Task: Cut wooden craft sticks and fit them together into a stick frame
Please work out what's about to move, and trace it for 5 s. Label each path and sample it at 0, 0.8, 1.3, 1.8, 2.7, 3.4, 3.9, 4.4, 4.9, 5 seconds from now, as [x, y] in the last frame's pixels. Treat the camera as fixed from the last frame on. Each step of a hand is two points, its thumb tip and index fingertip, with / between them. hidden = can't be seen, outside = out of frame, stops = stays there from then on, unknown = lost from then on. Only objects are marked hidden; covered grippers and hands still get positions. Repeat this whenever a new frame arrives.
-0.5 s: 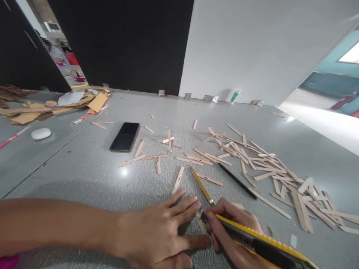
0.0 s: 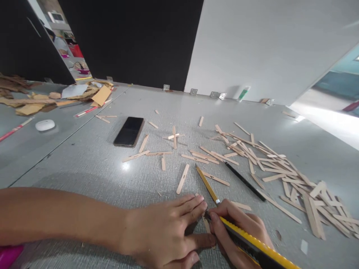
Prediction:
yellow utility knife: [251, 243] [246, 240] [246, 242] [249, 243] [243, 242] [238, 242] [253, 243] [254, 243] [258, 247] [258, 247]
left hand: [198, 259]/[222, 235] [198, 257]/[218, 233] [196, 261]/[198, 234] [196, 261]/[209, 234] [197, 260]/[207, 229] [197, 261]/[201, 230] [197, 263]/[209, 232] [197, 259]/[211, 234] [196, 258]/[210, 235] [196, 260]/[205, 236]
right hand: [211, 213]/[215, 227] [211, 212]/[214, 227] [210, 213]/[218, 233] [211, 212]/[219, 234] [210, 215]/[214, 231] [209, 216]/[213, 231] [211, 213]/[221, 234] [210, 211]/[217, 232] [208, 210]/[218, 231] [209, 211]/[221, 233]

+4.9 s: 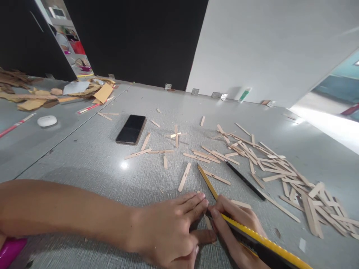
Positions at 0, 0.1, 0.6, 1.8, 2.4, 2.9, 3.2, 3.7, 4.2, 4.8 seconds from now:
yellow utility knife: [259, 243] [259, 243] [259, 243] [282, 248] [261, 239] [254, 241] [250, 242] [268, 237] [270, 230] [275, 236]
notched wooden craft stick: [208, 221] [208, 221] [208, 221] [203, 219] [199, 220] [200, 223] [200, 223] [199, 225] [199, 224] [200, 221]
left hand: [198, 253]/[211, 231] [198, 255]/[206, 233] [198, 256]/[217, 232] [195, 248]/[207, 244] [197, 252]/[210, 205] [202, 260]/[222, 213] [203, 260]/[218, 215] [206, 260]/[215, 216] [206, 258]/[214, 215] [203, 255]/[216, 212]
right hand: [209, 207]/[219, 227] [211, 208]/[222, 229] [210, 208]/[212, 222] [217, 207]/[218, 217] [211, 210]/[215, 230] [208, 210]/[214, 232] [207, 210]/[213, 231] [205, 212]/[212, 234] [204, 210]/[213, 238] [210, 204]/[215, 229]

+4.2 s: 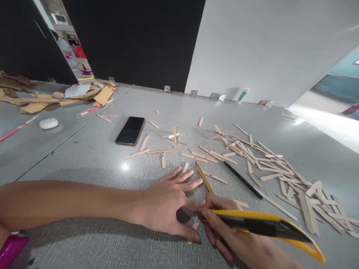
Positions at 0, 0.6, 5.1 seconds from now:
yellow utility knife: [264, 226] [269, 232] [191, 223]
notched wooden craft stick: [196, 223] [197, 220] [165, 226]
left hand: [202, 255]/[210, 213] [199, 252]/[213, 210] [146, 232]/[147, 231]
right hand: [200, 209]/[210, 236] [206, 202]/[211, 227] [233, 206]/[213, 192]

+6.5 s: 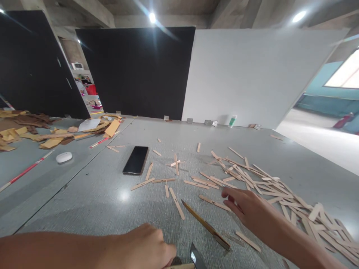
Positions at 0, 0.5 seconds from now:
gold metal tweezers: [207, 226] [197, 218]
right hand: [224, 197]/[223, 204] [201, 223]/[192, 225]

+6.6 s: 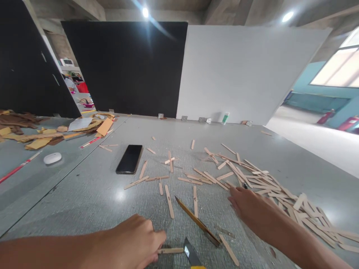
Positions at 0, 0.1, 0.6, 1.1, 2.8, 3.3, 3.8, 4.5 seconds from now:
notched wooden craft stick: [168, 251] [168, 252] [169, 250] [177, 250] hidden hidden hidden hidden
joined pair of craft sticks: [147, 179] [147, 179] [147, 179] [147, 179] [147, 179] [150, 182] [162, 195] [165, 193]
left hand: [151, 255]/[154, 262] [152, 255]/[154, 261] [154, 253]/[156, 260] [161, 250]/[167, 251] [125, 223]/[146, 197] [137, 213]/[152, 196] [159, 214]/[155, 228] [165, 200]/[163, 196]
right hand: [236, 198]/[227, 198] [234, 196]/[222, 192] [230, 218]/[203, 194] unknown

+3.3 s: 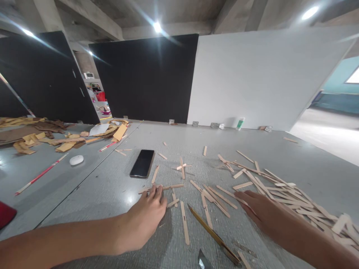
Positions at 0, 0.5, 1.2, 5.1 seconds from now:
joined pair of craft sticks: [162, 188] [175, 202] [178, 201] [181, 208]
left hand: [149, 220]/[163, 203] [172, 223]/[167, 237] [177, 208]/[175, 204] [167, 214]/[178, 222]

